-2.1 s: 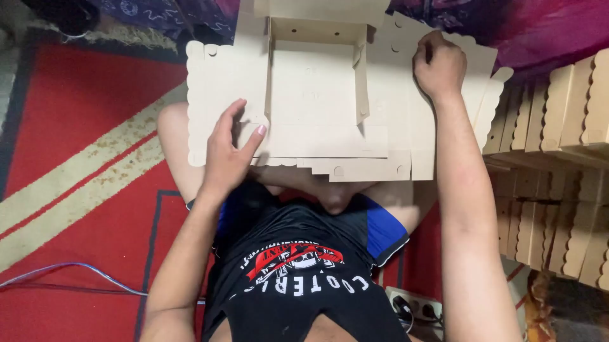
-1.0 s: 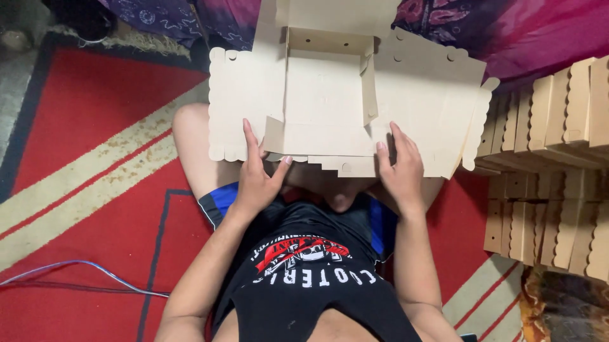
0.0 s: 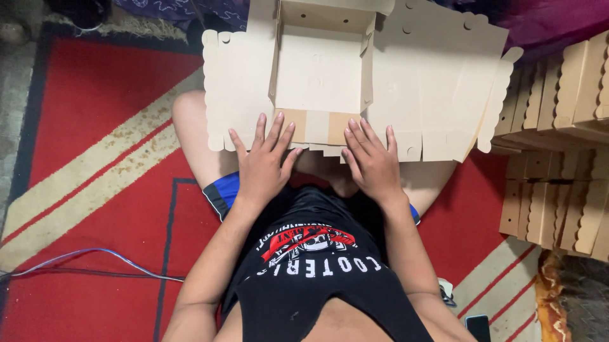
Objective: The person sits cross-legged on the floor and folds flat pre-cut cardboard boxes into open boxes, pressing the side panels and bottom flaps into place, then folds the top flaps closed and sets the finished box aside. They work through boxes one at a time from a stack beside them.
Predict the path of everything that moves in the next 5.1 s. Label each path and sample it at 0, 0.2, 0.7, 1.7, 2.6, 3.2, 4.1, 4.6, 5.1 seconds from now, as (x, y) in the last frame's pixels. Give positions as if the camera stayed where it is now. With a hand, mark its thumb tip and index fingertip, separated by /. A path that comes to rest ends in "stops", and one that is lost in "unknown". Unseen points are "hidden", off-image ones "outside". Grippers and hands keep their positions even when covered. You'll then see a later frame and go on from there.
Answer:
partly folded cardboard box: (321, 68) (321, 68) (321, 70) (330, 100) (332, 107) (334, 109) (333, 98) stops
left hand: (301, 150)/(294, 124) (286, 144)/(283, 122) (273, 148)/(283, 125) (299, 138)/(301, 126) (292, 133)/(301, 137) (288, 131)/(310, 142) (300, 127)/(316, 121) (310, 121)/(312, 117) (313, 121)/(310, 127)
right hand: (343, 149)/(343, 129) (346, 147)/(343, 130) (349, 147)/(343, 132) (393, 151)/(396, 144) (386, 145)/(379, 151) (380, 137)/(367, 149) (391, 119)/(373, 124) (378, 126)/(378, 125) (356, 137)/(360, 124)

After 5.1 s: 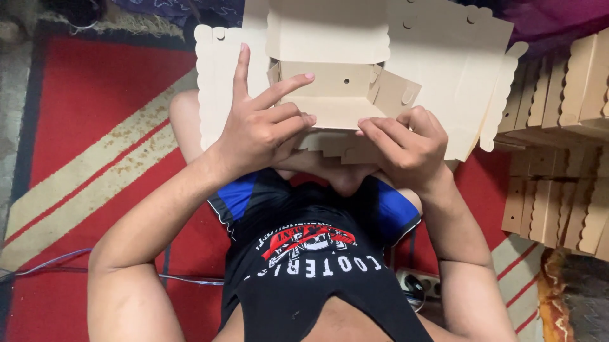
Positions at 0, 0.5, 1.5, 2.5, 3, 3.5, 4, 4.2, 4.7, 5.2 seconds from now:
partly folded cardboard box: (330, 93) (328, 96) (332, 98) (334, 104) (333, 106) (332, 110) (323, 99) (320, 93) (311, 93) (313, 94)
left hand: (313, 115)/(310, 122) (331, 132)/(323, 133) (319, 133)/(308, 128) (286, 136)/(309, 139) (289, 145)/(310, 143) (289, 167)/(286, 144) (286, 154)/(269, 139) (295, 161)/(302, 151) (350, 146)/(338, 145) (353, 146)/(346, 150)
right hand: (358, 132)/(362, 119) (350, 129)/(346, 128) (352, 136)/(369, 136) (389, 136)/(388, 143) (385, 158)/(377, 154) (377, 168)/(408, 164) (362, 161)/(371, 150) (359, 153)/(361, 143) (354, 157)/(362, 142) (362, 151)/(371, 132)

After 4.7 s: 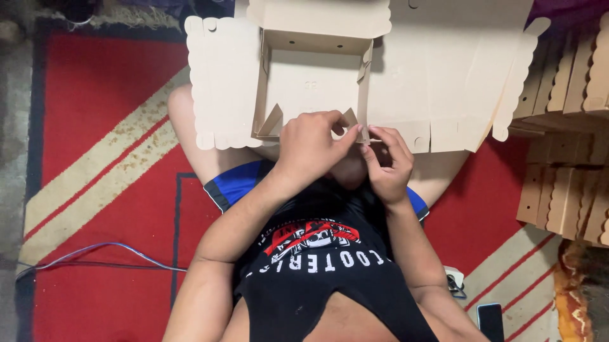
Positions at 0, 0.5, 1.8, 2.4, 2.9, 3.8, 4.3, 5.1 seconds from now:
left hand: (355, 131)/(343, 130) (358, 131)/(351, 136) (360, 137)/(359, 141) (358, 138)/(357, 143) (360, 140)/(360, 146) (363, 137)/(357, 140) stops
right hand: (360, 143)/(369, 127) (369, 136)/(378, 115) (363, 135)/(382, 116) (363, 136)/(379, 120) (366, 136)/(378, 123) (365, 136)/(375, 126) (366, 134)/(376, 124) (367, 131)/(378, 125)

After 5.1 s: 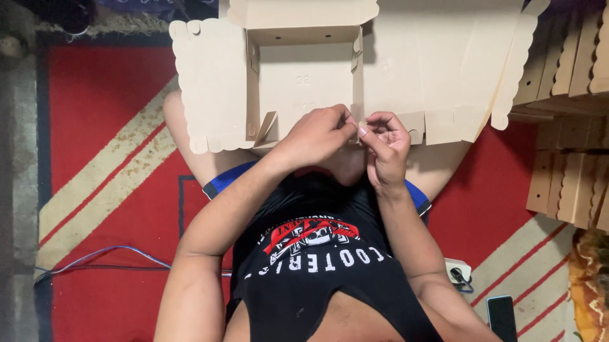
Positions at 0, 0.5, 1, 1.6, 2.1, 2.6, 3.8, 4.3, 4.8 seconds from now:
partly folded cardboard box: (304, 74) (304, 74) (302, 74) (291, 93) (301, 69) (300, 63) (289, 60) stops
left hand: (352, 127)/(346, 134) (348, 132)/(347, 134) (349, 120)/(353, 95) (352, 99)/(350, 101) (373, 47)/(358, 38) (357, 45)/(356, 38) (357, 60)/(362, 40) (353, 49)/(351, 51) (354, 52)/(365, 44)
right hand: (359, 126)/(369, 119) (362, 126)/(361, 126) (347, 133)/(362, 120) (373, 130)/(371, 117) (390, 50)/(400, 49) (381, 49)/(391, 42) unknown

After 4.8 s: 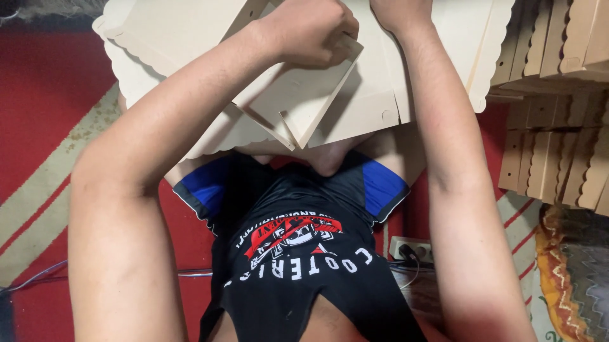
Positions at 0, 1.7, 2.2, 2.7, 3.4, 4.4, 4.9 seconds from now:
partly folded cardboard box: (262, 57) hidden (253, 39) (238, 56) (250, 69) (263, 46) (245, 40)

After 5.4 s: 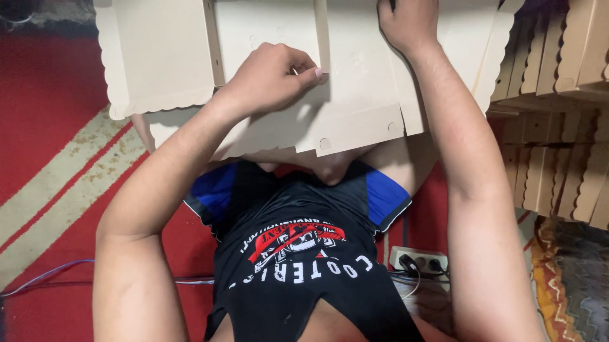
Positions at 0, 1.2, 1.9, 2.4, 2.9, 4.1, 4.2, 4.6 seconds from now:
partly folded cardboard box: (252, 38) (259, 55) (262, 47) (261, 49) (264, 51) (263, 55) stops
left hand: (316, 74)/(309, 75) (331, 75)/(330, 85) (333, 87)/(331, 95) (335, 81)/(327, 89) (335, 82)/(326, 92) (336, 87)/(330, 96) (337, 89)/(332, 97) (334, 96)/(336, 95)

